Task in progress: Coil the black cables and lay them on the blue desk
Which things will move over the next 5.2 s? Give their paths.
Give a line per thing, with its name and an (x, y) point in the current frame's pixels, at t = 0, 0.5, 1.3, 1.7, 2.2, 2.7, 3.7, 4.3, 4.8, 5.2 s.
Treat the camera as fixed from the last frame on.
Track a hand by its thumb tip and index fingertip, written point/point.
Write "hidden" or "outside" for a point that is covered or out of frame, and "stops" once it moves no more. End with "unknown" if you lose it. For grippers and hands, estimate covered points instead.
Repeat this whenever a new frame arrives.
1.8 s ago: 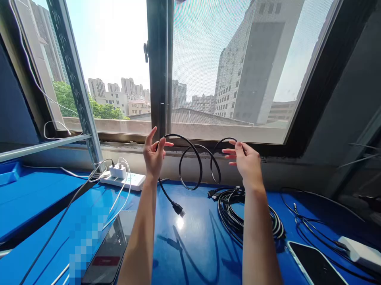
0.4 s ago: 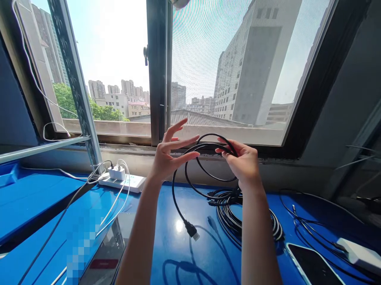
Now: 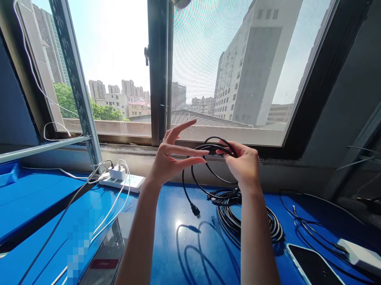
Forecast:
black cable: (213, 162) (210, 163) (210, 161) (205, 153) (196, 162) (205, 155) (192, 157) (200, 161) (198, 164) (194, 159)
left hand: (208, 158)/(206, 154) (190, 136)/(190, 159) (192, 140)/(195, 136) (190, 143)/(193, 152) (176, 144)/(175, 158) (218, 168)/(218, 200) (174, 153)/(180, 142) (196, 144)/(190, 151) (186, 137)/(181, 154) (182, 135)/(170, 154)
right hand: (222, 155)/(215, 142) (221, 157)/(212, 143) (221, 152)/(213, 140) (217, 147)/(212, 136) (194, 151)/(195, 139) (207, 138)/(207, 127) (204, 136)/(202, 129) (208, 138)/(207, 140) (203, 139)/(200, 140) (200, 145)/(202, 140)

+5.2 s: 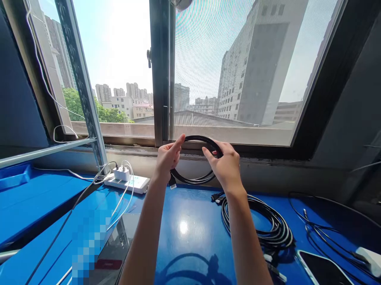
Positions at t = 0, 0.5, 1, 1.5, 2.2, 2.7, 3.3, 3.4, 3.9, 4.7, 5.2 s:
black cable: (196, 160) (202, 149) (192, 171) (191, 211) stops
black cable: (257, 220) (257, 220) (257, 220) (257, 220) (257, 220) (258, 213) (249, 203) (246, 200) (211, 172) (177, 147) (159, 150)
left hand: (184, 136)/(172, 155) (168, 125)/(164, 152) (180, 151)/(173, 165) (189, 184)/(183, 187) (204, 181)/(195, 184) (201, 175)/(194, 177) (205, 178)/(203, 181) (209, 178)/(208, 182) (237, 160)/(240, 175) (158, 120)/(174, 131) (163, 125)/(177, 128)
right hand: (203, 145)/(205, 141) (203, 142)/(201, 150) (198, 162)/(197, 154) (199, 183)/(200, 183) (243, 187)/(249, 187) (249, 180)/(251, 180) (254, 183)/(255, 179) (250, 181)/(251, 178) (235, 136)/(233, 127) (278, 130)/(247, 177) (204, 174)/(201, 167)

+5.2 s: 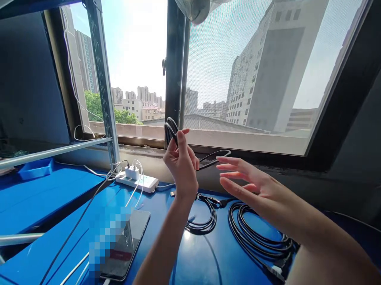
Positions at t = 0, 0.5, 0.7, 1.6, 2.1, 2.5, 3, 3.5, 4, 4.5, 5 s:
black cable: (186, 150) (156, 148) (160, 146) (182, 147) (217, 145) (227, 148) (225, 163) (228, 169) (229, 166) (221, 156) (253, 149)
left hand: (180, 128)/(192, 132) (185, 127)/(198, 127) (198, 129)/(209, 130) (206, 132)/(202, 147) (228, 147)/(223, 151) (196, 139)/(195, 141) (192, 145)/(192, 147) (174, 134)/(174, 148) (180, 140)/(186, 139) (215, 141)/(210, 150) (149, 130)/(158, 134)
right hand: (217, 175)/(212, 170) (205, 149)/(203, 164) (201, 146)/(199, 150) (192, 153)/(192, 161) (237, 139)/(229, 139) (284, 130)/(267, 133) (340, 140)/(346, 129) (379, 149)/(341, 133) (300, 137)/(305, 134) (199, 158)/(210, 142) (261, 143)/(263, 136)

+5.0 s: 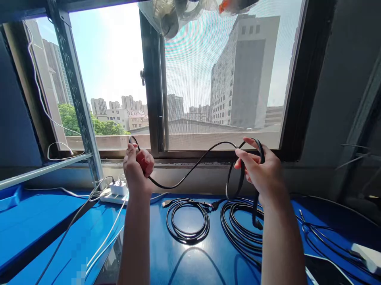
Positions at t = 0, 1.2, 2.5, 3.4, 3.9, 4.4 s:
black cable: (217, 158) (178, 177) (177, 182) (214, 168) (200, 176) (219, 181)
left hand: (129, 144)/(137, 148) (173, 147)/(183, 155) (177, 153)/(172, 143) (112, 130)/(109, 147) (199, 151)/(196, 167) (200, 173)/(204, 164)
right hand: (234, 146)/(238, 138) (185, 162)/(188, 158) (169, 173)/(171, 170) (257, 139)/(259, 135) (191, 187)/(196, 148) (222, 158)/(219, 142)

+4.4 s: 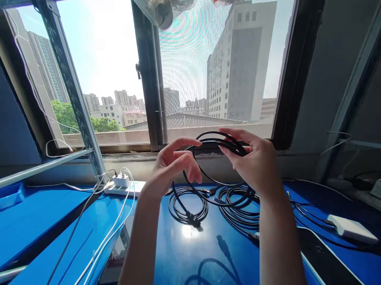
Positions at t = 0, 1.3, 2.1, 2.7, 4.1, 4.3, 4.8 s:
black cable: (215, 162) (213, 166) (191, 145) (204, 146) (202, 138) (197, 152) (194, 159)
left hand: (199, 152)/(202, 148) (195, 147)/(189, 162) (171, 142)/(165, 160) (197, 155)/(201, 175) (178, 147)/(188, 143) (177, 152)/(183, 147) (173, 157)/(181, 157)
right hand: (217, 144)/(215, 131) (202, 143)/(205, 129) (197, 135)/(193, 139) (215, 125)/(221, 156) (217, 138)/(221, 127) (208, 145)/(212, 136) (194, 146)/(201, 131)

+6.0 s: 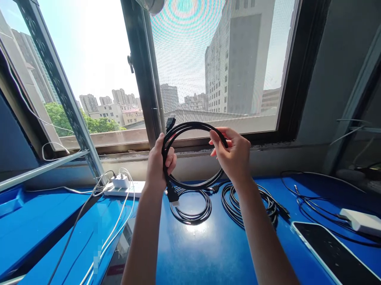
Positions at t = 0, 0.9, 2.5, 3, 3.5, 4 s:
black cable: (195, 156) (198, 163) (198, 179) (193, 200) stops
left hand: (164, 133)/(171, 146) (192, 140)/(186, 154) (183, 149)/(185, 164) (185, 180)/(184, 186) (193, 173)/(192, 174) (244, 212)/(242, 203)
right hand: (207, 131)/(208, 137) (205, 137)/(202, 129) (190, 153)/(190, 148) (190, 174)/(191, 174) (192, 174)/(193, 173) (221, 162)/(213, 158)

